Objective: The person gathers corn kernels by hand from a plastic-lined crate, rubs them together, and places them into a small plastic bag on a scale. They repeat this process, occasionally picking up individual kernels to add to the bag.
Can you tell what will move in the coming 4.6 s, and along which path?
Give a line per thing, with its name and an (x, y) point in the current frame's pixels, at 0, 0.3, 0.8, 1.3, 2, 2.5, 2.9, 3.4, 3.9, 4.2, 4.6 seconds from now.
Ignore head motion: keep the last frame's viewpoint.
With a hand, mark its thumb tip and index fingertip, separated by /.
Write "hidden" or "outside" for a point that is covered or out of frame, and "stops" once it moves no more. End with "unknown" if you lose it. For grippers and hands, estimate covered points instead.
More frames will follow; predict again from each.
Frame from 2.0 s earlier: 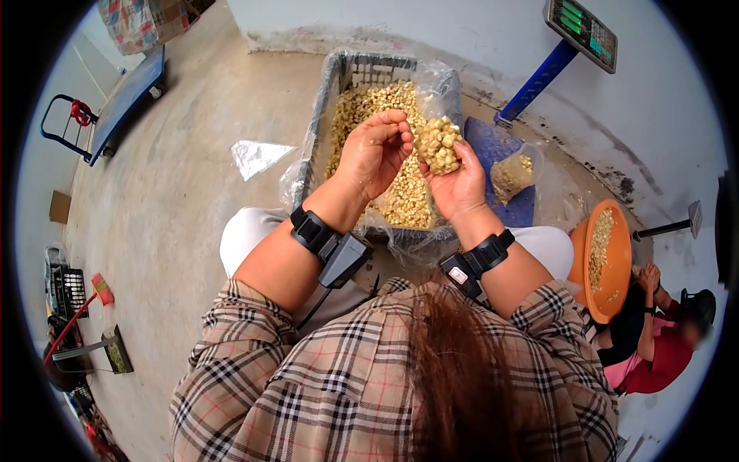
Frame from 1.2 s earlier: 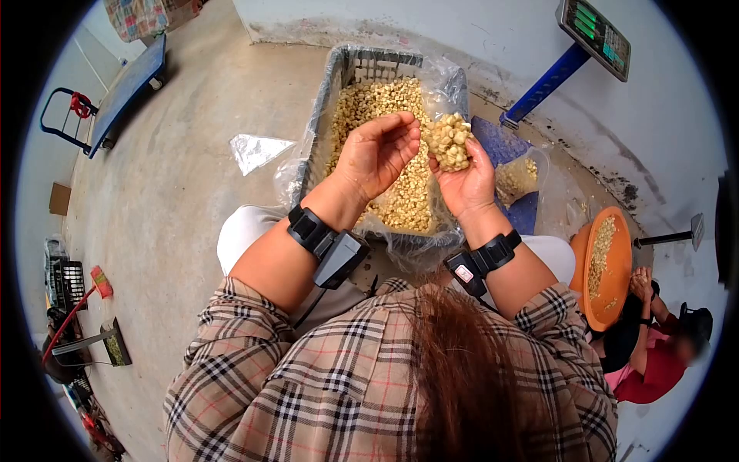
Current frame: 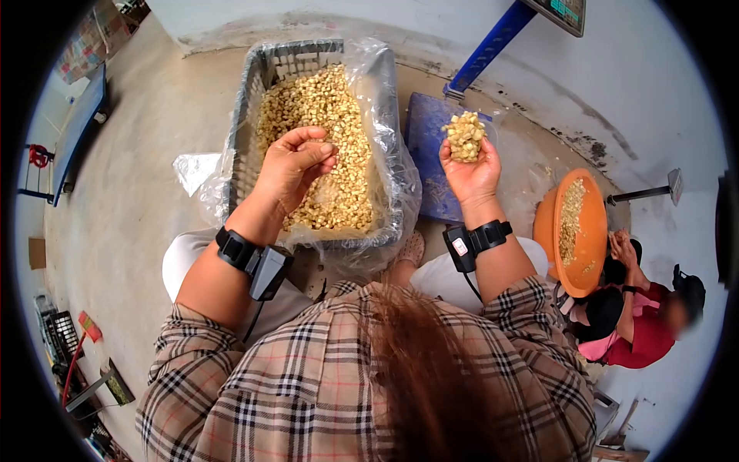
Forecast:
handful of corn kernels: (464, 135) (494, 144) (492, 151) (489, 151) hidden hidden hidden hidden hidden hidden hidden
left hand: (325, 145)/(321, 134) (333, 151)/(330, 142) (334, 153)/(333, 143) (334, 158)/(332, 149) (329, 159)/(324, 149) (292, 175)/(298, 152) (270, 201)/(272, 175) (293, 176)/(296, 148) (330, 159)/(334, 134) (332, 162)/(334, 136) (332, 164)/(332, 142)
right hand: (484, 137)/(467, 123) (511, 146)/(501, 135) (507, 150)/(497, 146) (499, 139)/(496, 141) (493, 137)/(495, 135) (469, 146)/(468, 138) (446, 169)/(447, 156) (365, 154)/(362, 136) (362, 166)/(352, 151) (358, 164)/(351, 157) (353, 172)/(346, 165)

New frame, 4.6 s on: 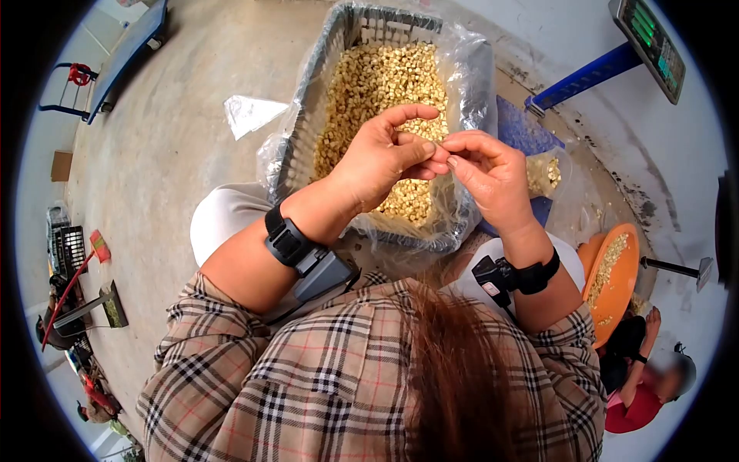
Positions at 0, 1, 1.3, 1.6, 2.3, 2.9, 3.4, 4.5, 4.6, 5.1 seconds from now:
left hand: (430, 142)/(432, 118) (438, 157)/(444, 127) (437, 157)/(444, 130) (438, 164)/(442, 144) (437, 157)/(436, 147) (434, 158)/(431, 148) (431, 165)/(427, 160) (440, 167)/(432, 159) (439, 168)/(432, 160) (434, 162)/(438, 151)
right hand: (453, 158)/(448, 148) (447, 163)/(448, 154) (453, 156)/(454, 151) (467, 144)/(454, 149) (462, 150)/(442, 151) (456, 156)/(439, 155) (448, 163)/(434, 163) (457, 161)/(444, 159) stops

